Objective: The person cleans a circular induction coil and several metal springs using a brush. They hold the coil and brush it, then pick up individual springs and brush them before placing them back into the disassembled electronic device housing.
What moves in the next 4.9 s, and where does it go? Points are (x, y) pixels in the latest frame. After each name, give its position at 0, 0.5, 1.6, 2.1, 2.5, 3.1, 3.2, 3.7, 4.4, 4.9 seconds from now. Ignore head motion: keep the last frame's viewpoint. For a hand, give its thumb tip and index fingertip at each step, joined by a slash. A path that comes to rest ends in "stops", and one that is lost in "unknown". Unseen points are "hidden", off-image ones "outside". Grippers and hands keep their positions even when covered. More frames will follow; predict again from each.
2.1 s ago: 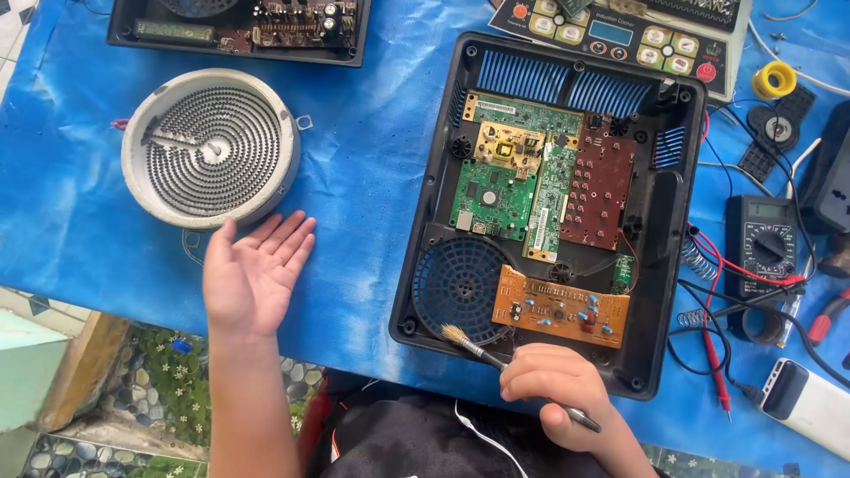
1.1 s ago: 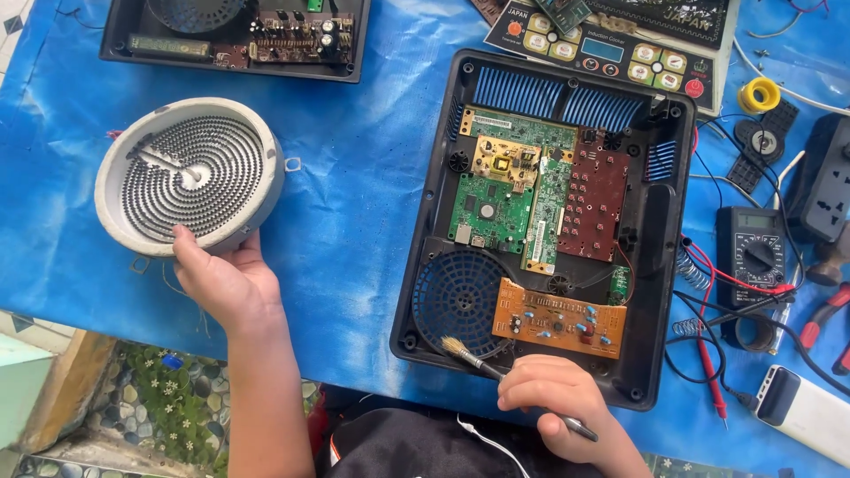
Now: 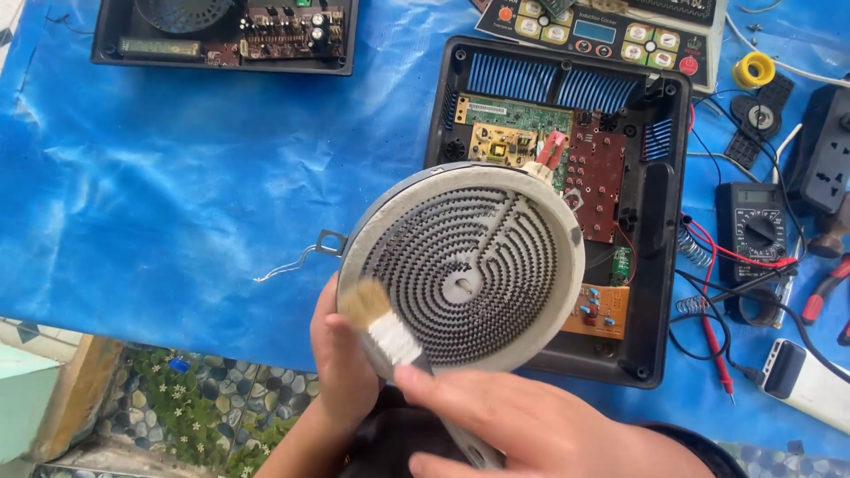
round white heating coil: (461, 272) (476, 286) (439, 263) (408, 245) (381, 241) (281, 237) (284, 236) (359, 283) (418, 324) (395, 307)
black-handled paintbrush: (418, 376) (525, 298) (589, 365) (566, 354) (543, 451) (742, 425) (738, 418) (645, 370) (612, 360) (626, 425)
left hand: (333, 318)/(371, 260) (359, 321)/(395, 263) (310, 305)/(352, 245) (285, 303)/(322, 238) (264, 290)/(299, 232) (187, 285)/(207, 234) (191, 285)/(209, 234) (242, 282)/(286, 232) (331, 285)/(379, 254) (296, 300)/(335, 252)
right hand: (429, 474)/(413, 383) (513, 380)/(504, 331) (611, 452)/(595, 383) (598, 469)/(568, 415) outside (714, 403)/(723, 389) (710, 390)/(717, 379) (693, 468)/(668, 444) (741, 383)/(708, 391) outside

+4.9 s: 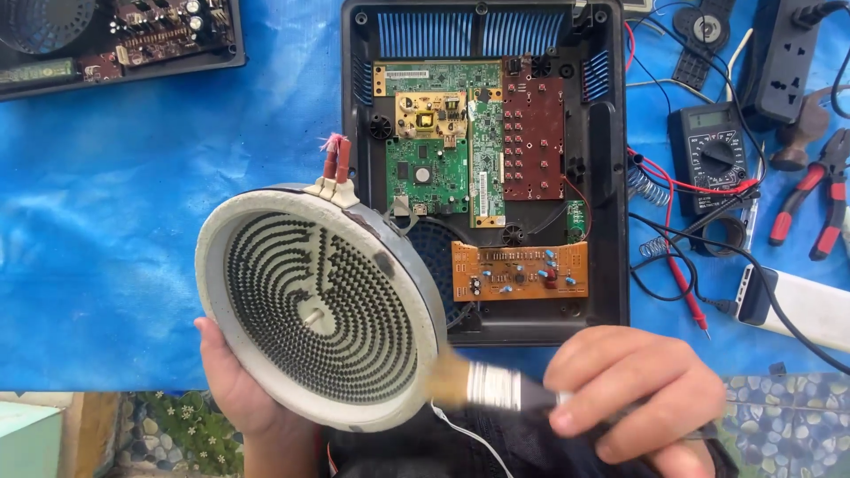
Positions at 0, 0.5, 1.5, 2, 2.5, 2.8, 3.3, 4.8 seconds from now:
round white heating coil: (320, 308) (316, 303) (354, 331) (359, 340) (268, 317) (193, 267) (220, 251) (236, 237)
black-handled paintbrush: (545, 396) (561, 401) (614, 324) (529, 285) (471, 347) (635, 363) (723, 379) (606, 306)
metal spring: (653, 248) (653, 248) (653, 248) (653, 248) (653, 248) (653, 248) (653, 248) (497, 271)
left hand: (205, 322)/(242, 264) (206, 319)/(241, 266) (225, 322)/(272, 278) (249, 310)/(291, 277) (189, 322)/(214, 255) (101, 361)/(95, 272) (130, 327)/(138, 268) (481, 293)/(488, 251)
right hand: (681, 470)/(601, 453) (759, 447)/(618, 434) (842, 369)/(665, 351) (670, 243)/(584, 280) (603, 283)/(546, 349) (836, 362)/(700, 376) (695, 343)/(694, 332) (524, 289)/(522, 260)

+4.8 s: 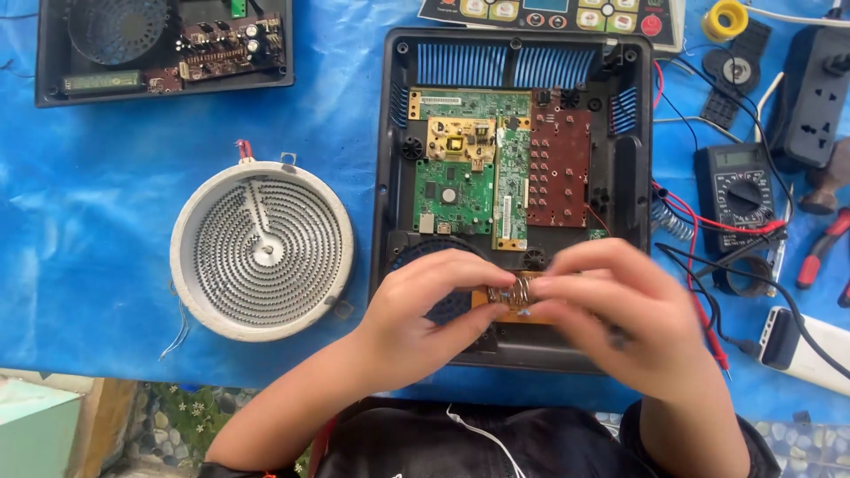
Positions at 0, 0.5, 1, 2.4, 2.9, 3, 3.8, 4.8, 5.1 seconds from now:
black-handled paintbrush: (619, 339) (613, 295) (567, 262) (563, 279) (580, 273) (580, 263) (582, 263) (560, 295) (561, 273)
metal spring: (510, 293) (474, 259) (487, 265) (471, 247) (481, 267) (480, 261) (481, 263) (466, 261) (465, 267)
left hand: (497, 317)/(508, 278) (457, 263)/(476, 218) (460, 275)/(482, 236) (456, 261)/(458, 226) (469, 288)/(472, 244) (466, 280)/(473, 239) (462, 272)/(477, 226) (450, 260)/(472, 218) (448, 264)/(475, 223)
right hand: (538, 316)/(539, 288) (747, 243)/(681, 266) (693, 240)/(630, 255) (654, 339)/(603, 311) (713, 274)/(640, 276) (700, 273)/(635, 267) (705, 281)/(649, 264) (693, 310)/(612, 317) (668, 300)/(621, 280)

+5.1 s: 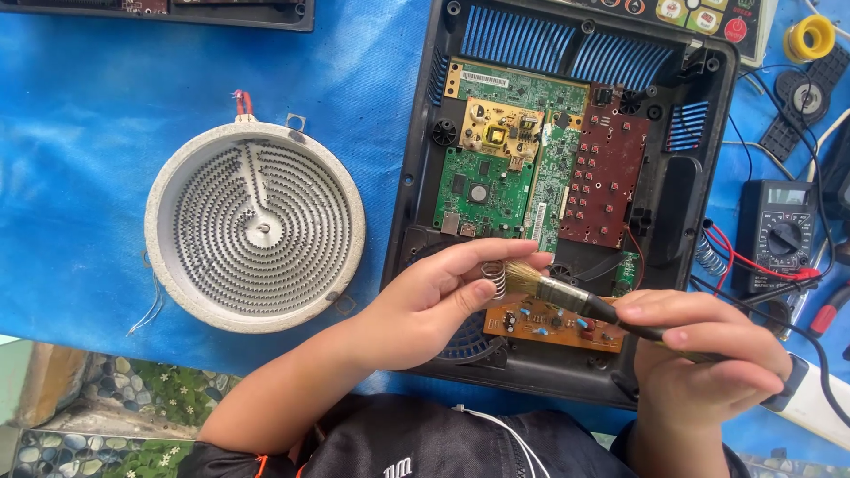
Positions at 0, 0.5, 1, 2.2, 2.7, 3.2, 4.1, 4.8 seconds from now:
black-handled paintbrush: (619, 316) (626, 313) (651, 343) (622, 329) (625, 340) (630, 329) (687, 309) (790, 324)
metal spring: (493, 279) (499, 282) (510, 293) (496, 282) (497, 294) (498, 285) (512, 283) (562, 286)
left hand: (493, 289)/(532, 245) (502, 292)/(542, 255) (507, 313)/(533, 270) (504, 316)/(540, 255) (504, 328)/(546, 264) (517, 319)/(486, 261) (521, 303)/(514, 282) (586, 328)/(623, 277)
right hand: (766, 387)/(686, 335) (782, 368)/(684, 330) (845, 372)/(751, 360) (775, 393)/(688, 350) (804, 391)/(705, 368) (797, 402)/(704, 360) (838, 426)/(768, 351) outside

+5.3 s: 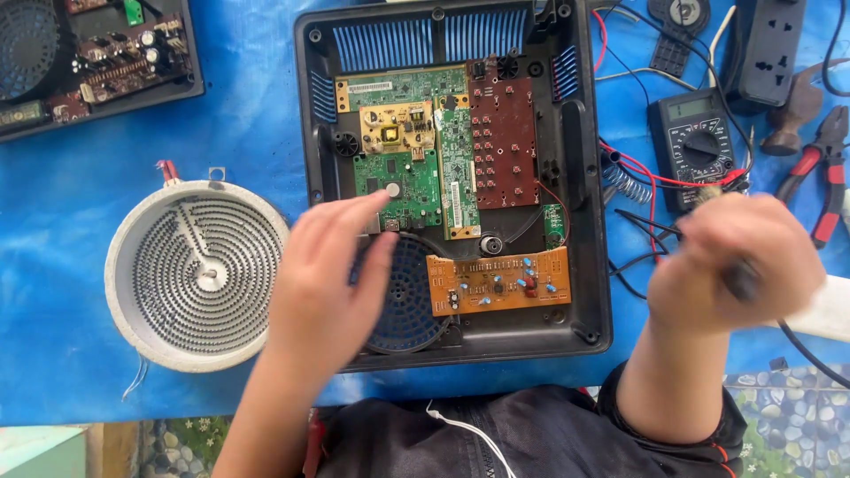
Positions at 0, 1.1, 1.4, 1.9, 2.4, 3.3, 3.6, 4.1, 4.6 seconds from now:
black-handled paintbrush: (728, 252) (634, 183) (630, 179) (628, 173) (636, 169) (620, 211) (632, 218) (592, 273) (619, 263)
metal spring: (637, 191) hidden hidden hidden hidden (526, 186) (506, 205) (517, 203) (512, 223)
metal spring: (619, 179) (619, 179) (619, 176) (618, 172) (617, 167) (489, 214) (445, 232) (415, 242) (374, 226)
left hand: (389, 242)/(385, 193) (482, 264)/(485, 228) (481, 251)/(485, 234) (483, 251)/(482, 233) (484, 251)/(481, 230) (500, 248)/(506, 191) (460, 276)/(438, 195) (431, 258)/(418, 205) (383, 243)/(446, 196)
right hand: (709, 214)/(706, 231) (627, 187)/(623, 158) (625, 182)/(623, 153) (619, 181)/(634, 161) (626, 174)/(638, 159) (515, 212)/(527, 186) (517, 260)/(508, 173) (497, 251)/(483, 201) (492, 269)/(492, 215)

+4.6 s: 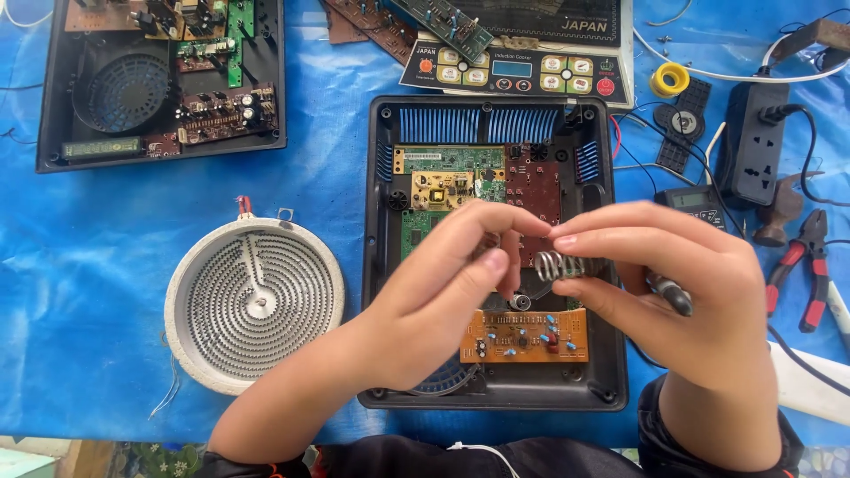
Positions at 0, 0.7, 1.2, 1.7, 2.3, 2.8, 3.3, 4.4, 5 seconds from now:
black-handled paintbrush: (668, 292) (622, 298) (747, 257) (712, 287) (701, 275) (686, 283) (686, 261) (651, 295) (687, 267)
metal spring: (560, 266) (532, 254) (541, 260) (552, 282) (553, 271) (548, 261) (543, 260) (533, 241) (543, 276)
metal spring: (489, 246) (485, 254) (497, 266) (511, 279) (506, 270) (502, 265) (504, 265) (490, 255) (490, 270)
left hand: (494, 259)/(547, 229) (546, 283)/(543, 259) (544, 281)/(564, 261) (550, 302)/(576, 283) (544, 289)/(588, 244) (546, 283)/(580, 227) (543, 281)/(573, 248) (542, 270)/(564, 233) (545, 325)/(546, 287)
right hand: (558, 295)/(567, 250) (536, 288)/(539, 244) (848, 300)/(814, 299) (840, 268)/(786, 266) outside/(823, 251) (847, 317)/(813, 298) outside/(815, 253) outside/(761, 363) outside/(825, 229)

